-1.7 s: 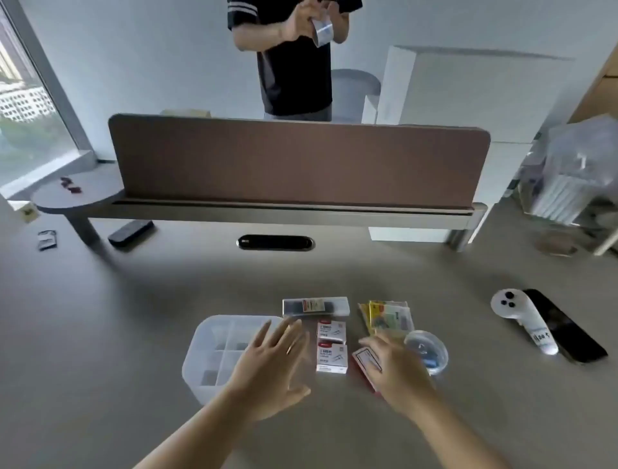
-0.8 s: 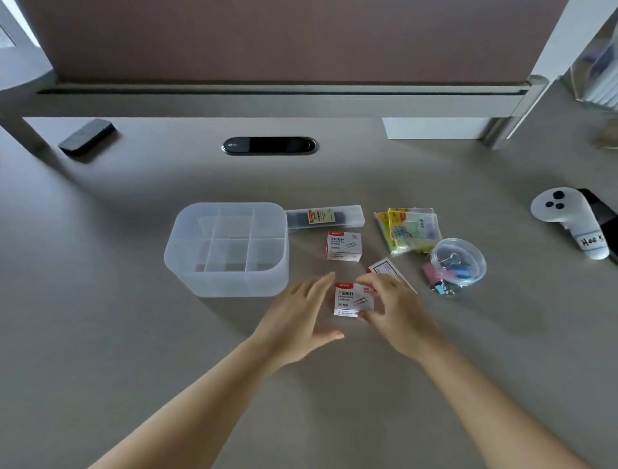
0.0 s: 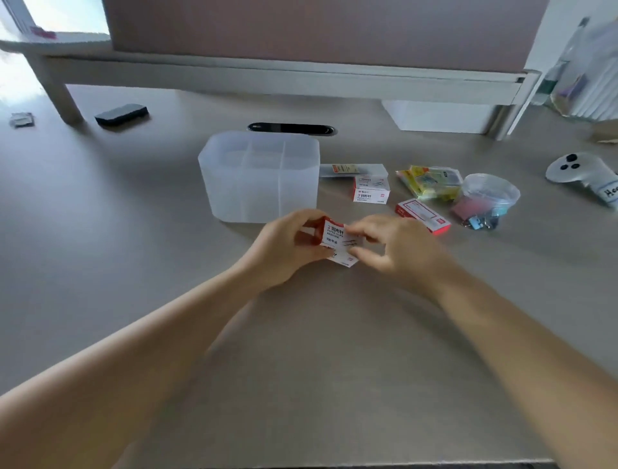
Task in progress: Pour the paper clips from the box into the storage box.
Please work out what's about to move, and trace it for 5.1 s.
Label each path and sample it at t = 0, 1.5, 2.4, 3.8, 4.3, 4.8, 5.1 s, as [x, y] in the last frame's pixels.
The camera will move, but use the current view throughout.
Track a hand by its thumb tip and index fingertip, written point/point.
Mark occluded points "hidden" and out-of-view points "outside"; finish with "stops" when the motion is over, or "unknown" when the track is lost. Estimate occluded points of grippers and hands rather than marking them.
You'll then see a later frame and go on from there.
small red and white paper clip box: [338, 242] [298, 242] [237, 220] [207, 125] stops
left hand: [332, 250]/[331, 218] [291, 254]/[293, 222] [236, 226]/[228, 181] [194, 114]/[210, 98] [196, 113]/[212, 95] [191, 119]/[208, 94] [191, 117]/[207, 85]
right hand: [346, 243]/[337, 219] [322, 205]/[328, 202] [254, 192]/[249, 185] [231, 133]/[222, 106] [228, 136]/[223, 106] [231, 142]/[223, 109] [233, 140]/[223, 109]

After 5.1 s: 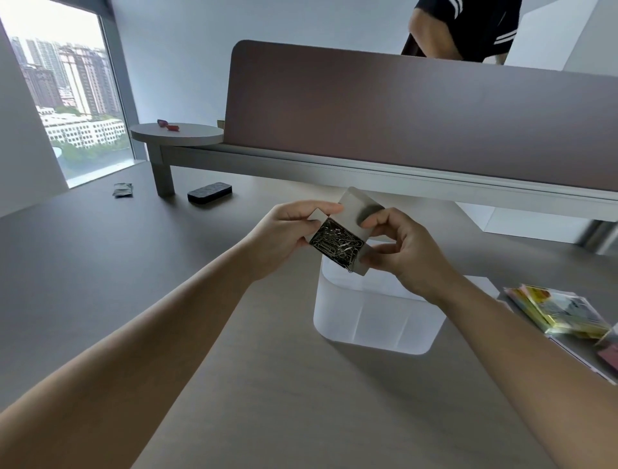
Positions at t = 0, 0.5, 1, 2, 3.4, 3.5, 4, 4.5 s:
left hand: [316, 226]/[340, 199] [320, 225]/[346, 208] [322, 224]/[355, 207] [321, 223]/[349, 210] [320, 228]/[351, 215] [323, 227]/[352, 208] [315, 224]/[350, 201] [316, 231]/[349, 222]
right hand: [356, 254]/[361, 228] [356, 257]/[356, 236] [358, 258]/[354, 239] [363, 261]/[353, 248] [363, 260]/[353, 247] [364, 261]/[353, 255] stops

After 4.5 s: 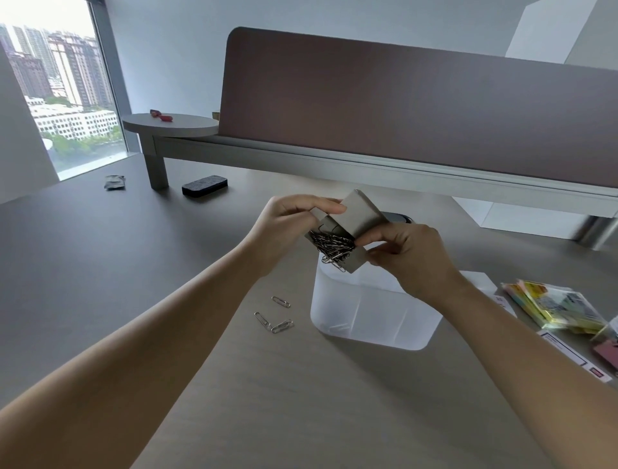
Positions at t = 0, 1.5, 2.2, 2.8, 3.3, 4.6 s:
small red and white paper clip box: [336, 236] [339, 234] [341, 238] [339, 238] [255, 270] [172, 305]
few loose metal paper clips: [275, 320] [275, 320] [275, 320] [275, 320] [275, 320] [276, 352]
left hand: [314, 225]/[348, 216] [306, 232]/[333, 204] [309, 239]/[333, 210] [309, 237]/[330, 211] [229, 266]/[241, 254] [260, 344]/[262, 311]
right hand: [368, 255]/[352, 247] [377, 257]/[357, 252] [374, 250]/[354, 243] [376, 249]/[351, 244] [303, 245]/[283, 226] [283, 350]/[284, 321]

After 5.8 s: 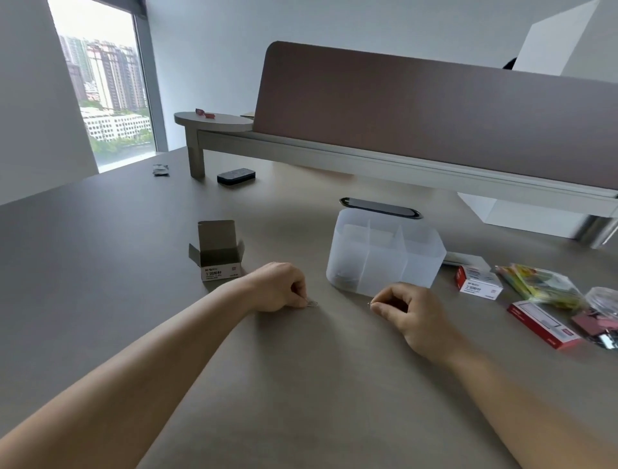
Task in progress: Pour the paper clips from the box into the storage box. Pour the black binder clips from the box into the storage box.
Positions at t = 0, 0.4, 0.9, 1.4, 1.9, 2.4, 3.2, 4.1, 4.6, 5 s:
small red and white paper clip box: [479, 282] [479, 282] [479, 282] [479, 282] [479, 282] [476, 304] [424, 337] [400, 321] [361, 298] [339, 284]
few loose metal paper clips: [310, 303] [311, 278] [345, 218] hidden hidden hidden hidden hidden hidden hidden
left hand: [307, 298]/[305, 298] [314, 278]/[304, 283] [339, 215]/[336, 211] [360, 225]/[361, 224] [429, 382]/[422, 317] [448, 393]/[419, 315] [413, 347]/[418, 314] [380, 329]/[396, 305] [346, 312]/[355, 288] [327, 297]/[334, 256]
right hand: [367, 302]/[369, 308] [391, 273]/[397, 283] [371, 219]/[355, 214] [452, 233]/[438, 227] [500, 318]/[517, 295] [475, 306]/[469, 285] [423, 340]/[416, 310] [424, 276]/[426, 285] [372, 268]/[369, 276] [350, 264]/[350, 261]

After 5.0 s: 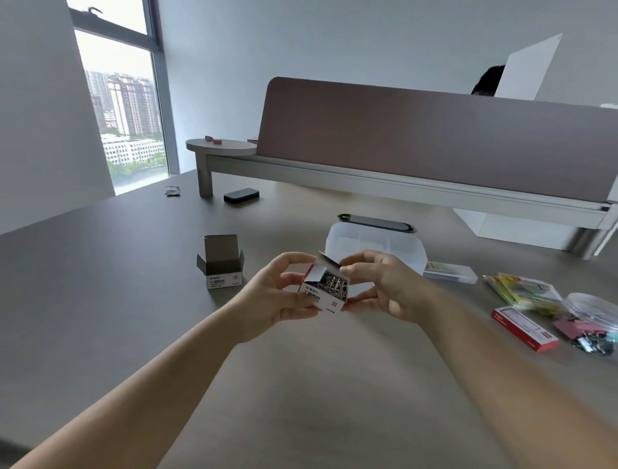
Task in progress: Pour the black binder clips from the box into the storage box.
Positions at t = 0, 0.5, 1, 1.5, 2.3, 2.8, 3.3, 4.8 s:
small red and white paper clip box: [325, 287] [300, 265] [317, 219] [345, 214] [346, 226] stops
left hand: [315, 299]/[320, 262] [299, 252]/[302, 241] [304, 191]/[319, 192] [325, 200]/[340, 197] [329, 210]/[342, 206] [329, 215]/[340, 211] stops
right hand: [336, 269]/[336, 267] [324, 251]/[313, 238] [340, 213]/[328, 197] [360, 216]/[353, 193] [355, 231]/[356, 206] [357, 234]/[357, 206] [350, 231]/[353, 206] [354, 229]/[347, 202]

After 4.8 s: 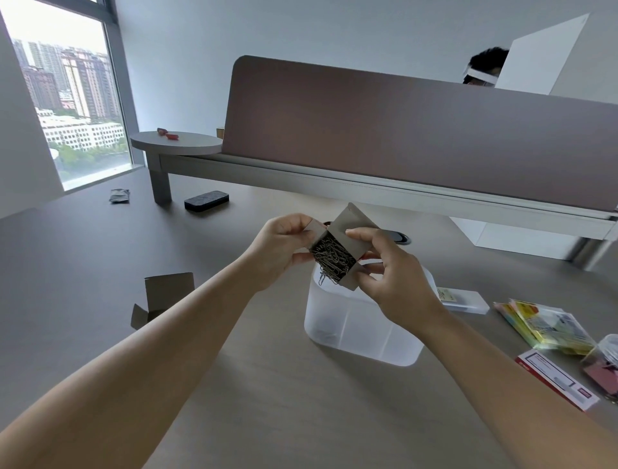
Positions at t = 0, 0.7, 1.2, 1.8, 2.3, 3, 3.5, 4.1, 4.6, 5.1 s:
left hand: [315, 236]/[324, 235] [320, 234]/[330, 233] [322, 234]/[334, 234] [314, 233]/[326, 232] [319, 234]/[331, 233] [318, 239]/[329, 238] [315, 242]/[326, 239] [316, 239]/[326, 237] [310, 243]/[321, 240] [318, 253]/[312, 259]
right hand: [349, 265]/[340, 228] [350, 261]/[347, 226] [351, 262]/[350, 226] [346, 261]/[342, 222] [350, 262]/[345, 226] [350, 267]/[344, 229] [350, 268]/[338, 231] [344, 270]/[336, 231] [349, 271]/[336, 233] [366, 279]/[343, 243]

